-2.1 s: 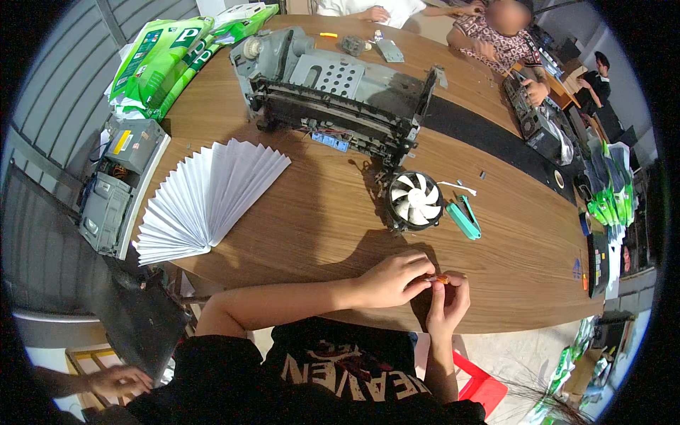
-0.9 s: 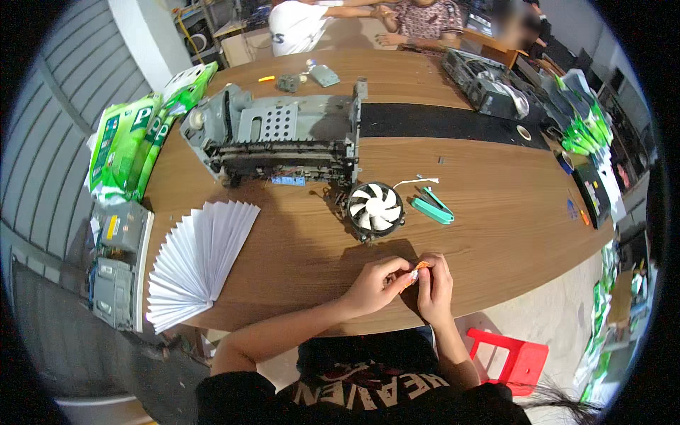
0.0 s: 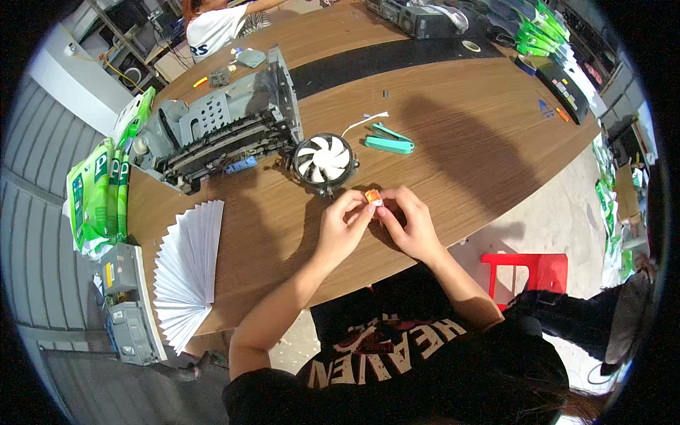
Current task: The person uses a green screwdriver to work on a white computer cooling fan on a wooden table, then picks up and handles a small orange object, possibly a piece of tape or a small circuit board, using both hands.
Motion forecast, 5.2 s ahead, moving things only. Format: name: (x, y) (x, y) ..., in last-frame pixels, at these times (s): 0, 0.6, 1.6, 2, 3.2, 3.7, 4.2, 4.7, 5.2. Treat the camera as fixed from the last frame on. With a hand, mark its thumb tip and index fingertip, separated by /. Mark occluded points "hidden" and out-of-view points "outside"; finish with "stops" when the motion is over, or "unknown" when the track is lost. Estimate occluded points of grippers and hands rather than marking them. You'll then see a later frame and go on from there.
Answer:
small orange and beige tape strip: (373, 198) (369, 205) (376, 211) (381, 218) (391, 224) (389, 216) (383, 223) (380, 216) (388, 222)
left hand: (373, 207)/(372, 200) (371, 217)/(370, 211) (372, 225)/(366, 213) (384, 235)/(375, 207) (371, 214)/(375, 205) (381, 215)/(382, 207) (376, 213)/(373, 213) (374, 215)/(370, 212) (384, 223)/(377, 222)
right hand: (381, 210)/(381, 195) (381, 212)/(376, 198) (381, 212)/(380, 199) (384, 213)/(388, 197) (407, 227)/(404, 224) (396, 215)/(394, 213) (390, 219)/(389, 219) (385, 220)/(386, 218) (393, 226)/(394, 225)

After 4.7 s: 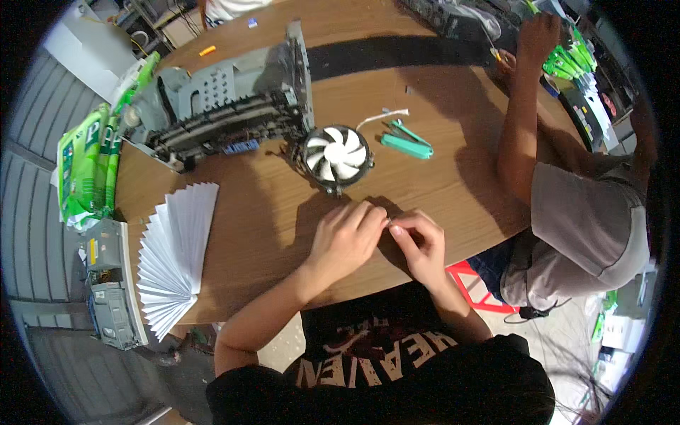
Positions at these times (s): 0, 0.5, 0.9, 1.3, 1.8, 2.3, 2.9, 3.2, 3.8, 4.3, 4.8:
small orange and beige tape strip: (388, 222) (395, 229) (388, 233) (393, 245) (399, 264) (374, 255) (372, 161) (345, 156) (358, 157) (355, 159) (348, 168)
left hand: (382, 221)/(378, 217) (391, 230)/(383, 228) (383, 237)/(372, 236) (388, 267)/(374, 267) (396, 264)/(390, 266) (337, 245)/(333, 248) (344, 184)/(344, 185) (305, 170)/(318, 181) (305, 165)/(325, 182) (313, 171)/(324, 176) (341, 177)/(329, 159)
right hand: (392, 227)/(393, 224) (400, 234)/(400, 233) (390, 242)/(392, 238) (392, 269)/(395, 269) (398, 272)/(400, 273) (420, 265)/(414, 268) (415, 156)/(413, 166) (394, 142)/(390, 144) (414, 141)/(411, 151) (408, 138)/(406, 151) (398, 150)/(393, 161)

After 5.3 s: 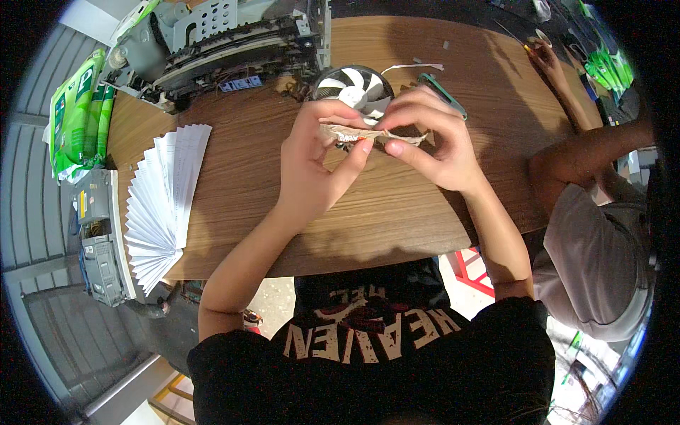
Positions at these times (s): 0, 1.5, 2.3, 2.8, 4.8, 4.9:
small orange and beige tape strip: (371, 134) (343, 122) (348, 117) (350, 114) (373, 165) (371, 165)
left hand: (365, 144)/(352, 113) (313, 117)/(303, 105) (320, 123)/(309, 115) (323, 127)/(311, 121) (341, 182)/(332, 183) (344, 182)/(336, 183)
right hand: (387, 149)/(385, 126) (432, 341)/(434, 337) (444, 328)/(448, 315) (452, 326)/(455, 304) (420, 299)/(415, 304) (420, 299)/(416, 304)

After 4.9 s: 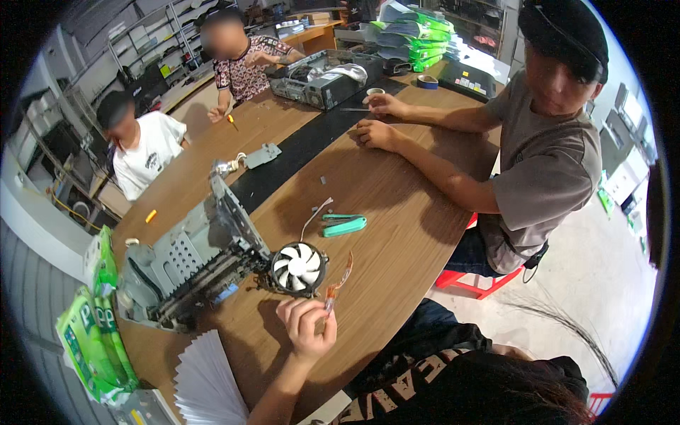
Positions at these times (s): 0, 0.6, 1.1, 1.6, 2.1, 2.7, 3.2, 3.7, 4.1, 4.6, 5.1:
small orange and beige tape strip: (336, 288) (332, 282) (321, 282) (312, 282) (314, 283) (296, 257) (305, 276) (315, 269) (319, 269) (321, 271) (324, 279)
left hand: (329, 309)/(325, 312) (330, 304)/(325, 307) (323, 302)/(317, 304) (313, 302)/(307, 305) (313, 302)/(309, 304) (288, 271)/(274, 266) (294, 280)/(278, 270) (312, 282)/(292, 262) (327, 287)/(298, 274) (324, 286)/(298, 274) (325, 285)/(304, 270)
right hand: (461, 333)/(463, 340) (466, 324)/(468, 332) (465, 313)/(468, 322) (479, 318)/(481, 328) (485, 302)/(486, 312) (315, 250)/(304, 231) (321, 271)/(320, 269) (328, 270)/(324, 272) (328, 274)/(325, 274) (328, 274)/(323, 260) (330, 278)/(323, 269)

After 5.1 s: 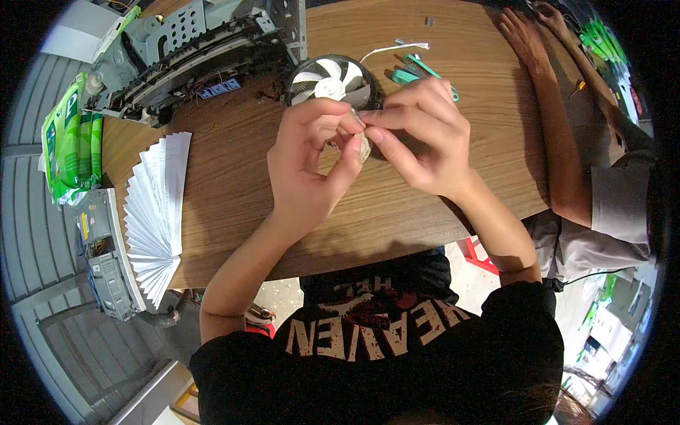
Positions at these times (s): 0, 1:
small orange and beige tape strip: (361, 135) (371, 123)
left hand: (357, 144)/(340, 104) (347, 146)/(320, 141)
right hand: (370, 139)/(371, 120) (418, 98)/(411, 102)

